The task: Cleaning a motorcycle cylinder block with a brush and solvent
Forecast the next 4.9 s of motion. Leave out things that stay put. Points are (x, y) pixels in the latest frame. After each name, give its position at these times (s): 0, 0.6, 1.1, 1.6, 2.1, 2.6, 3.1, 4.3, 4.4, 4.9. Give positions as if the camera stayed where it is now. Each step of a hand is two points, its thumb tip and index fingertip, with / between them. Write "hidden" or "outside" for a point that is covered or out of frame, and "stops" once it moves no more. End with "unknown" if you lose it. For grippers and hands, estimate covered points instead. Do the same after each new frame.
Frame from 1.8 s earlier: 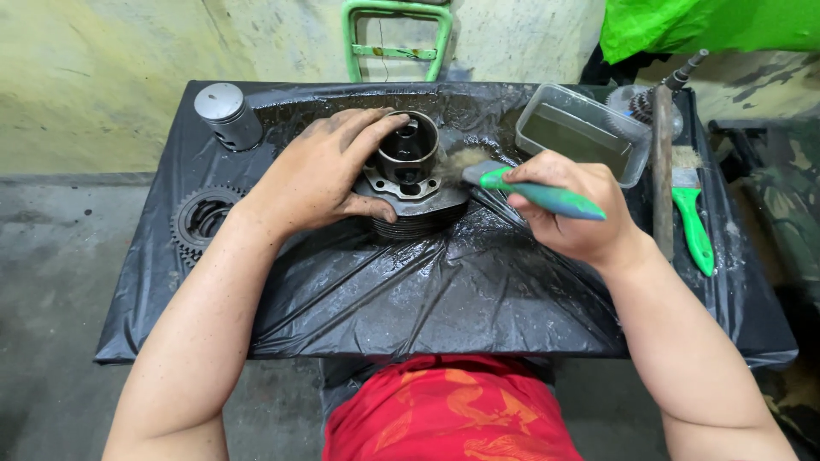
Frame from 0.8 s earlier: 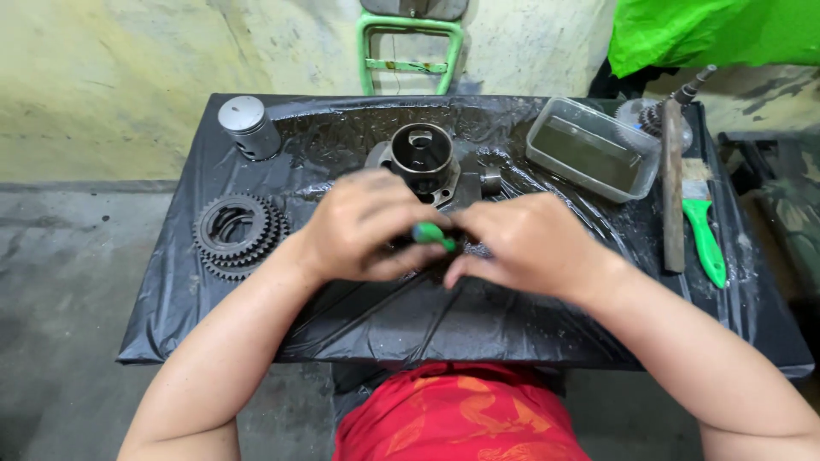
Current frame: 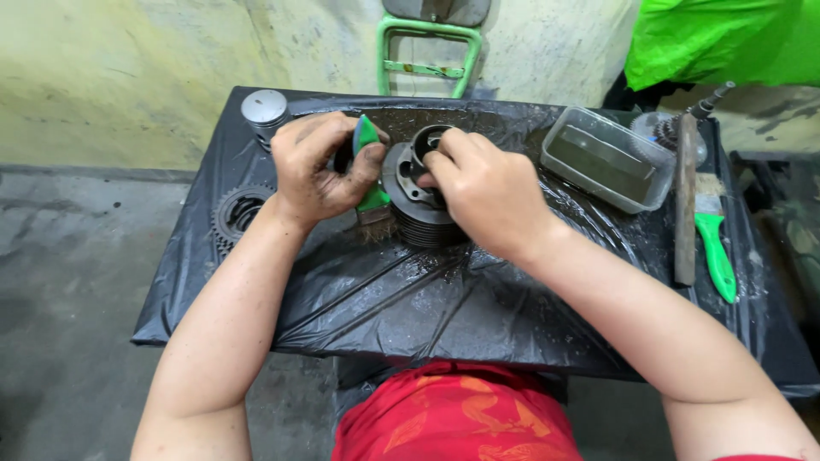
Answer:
green-handled paintbrush: (370, 183) (388, 183) (432, 173) (403, 141) (401, 156) (389, 140) (386, 138) (388, 143) (396, 154) (409, 177)
finned metal cylinder block: (423, 192) (483, 202) (501, 198) (494, 201) stops
left hand: (386, 142)/(381, 139) (395, 149)/(396, 137) (402, 161)/(404, 135) (402, 129)/(392, 108) (394, 137)/(382, 121) (382, 118)/(369, 103) (381, 115)/(366, 100) (389, 127)/(380, 110) (392, 132)/(381, 113) (409, 155)/(394, 138)
right hand: (421, 167)/(436, 168) (516, 160)/(523, 156) (525, 184)/(525, 166) (507, 188)/(518, 176) (519, 191)/(516, 172) (518, 194)/(515, 171) (519, 195)/(515, 172) (520, 221)/(519, 169) (524, 237)/(518, 168) (524, 237)/(516, 170)

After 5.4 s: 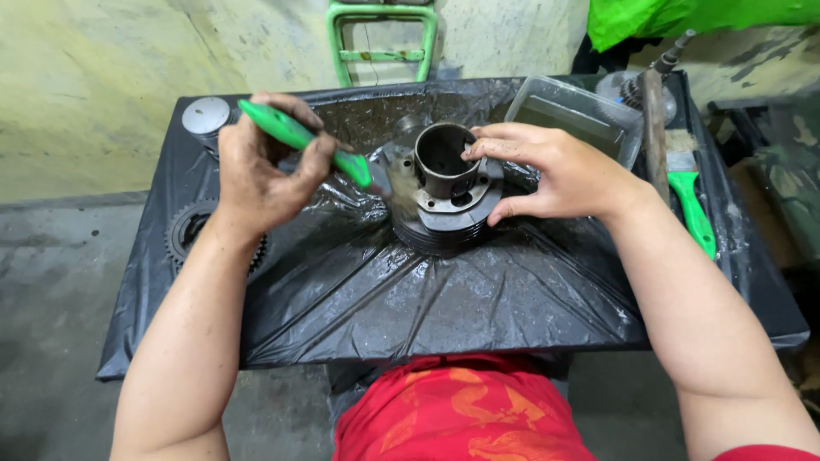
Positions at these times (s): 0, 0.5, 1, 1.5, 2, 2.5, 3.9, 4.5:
green-handled paintbrush: (336, 159) (326, 145) (328, 152) (339, 171) (352, 181) (342, 167) (327, 145) (340, 170)
left hand: (332, 133)/(310, 118) (320, 123)/(299, 114) (326, 131)/(304, 119) (341, 151)/(321, 137) (349, 162)/(331, 154) (342, 143)/(318, 130) (321, 123)/(298, 112) (344, 151)/(323, 135)

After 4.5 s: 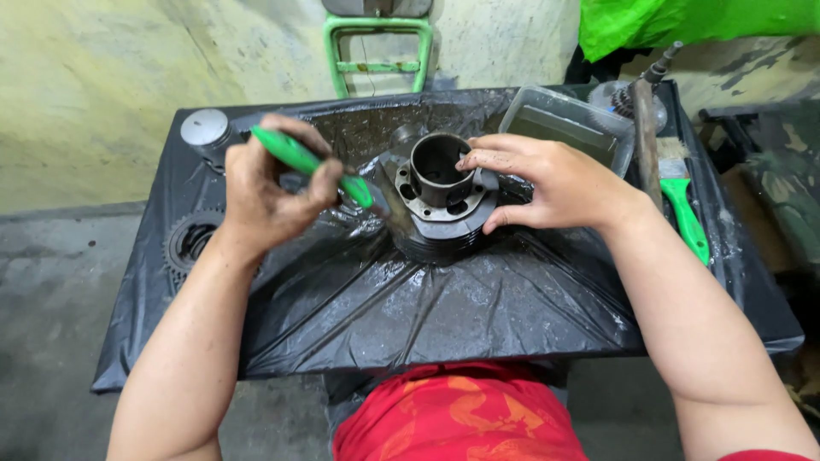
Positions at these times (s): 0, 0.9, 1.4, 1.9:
green-handled paintbrush: (338, 179) (336, 170) (331, 161) (330, 161)
left hand: (342, 160)/(321, 145) (338, 152)/(318, 140) (325, 141)/(304, 129) (323, 138)/(304, 128)

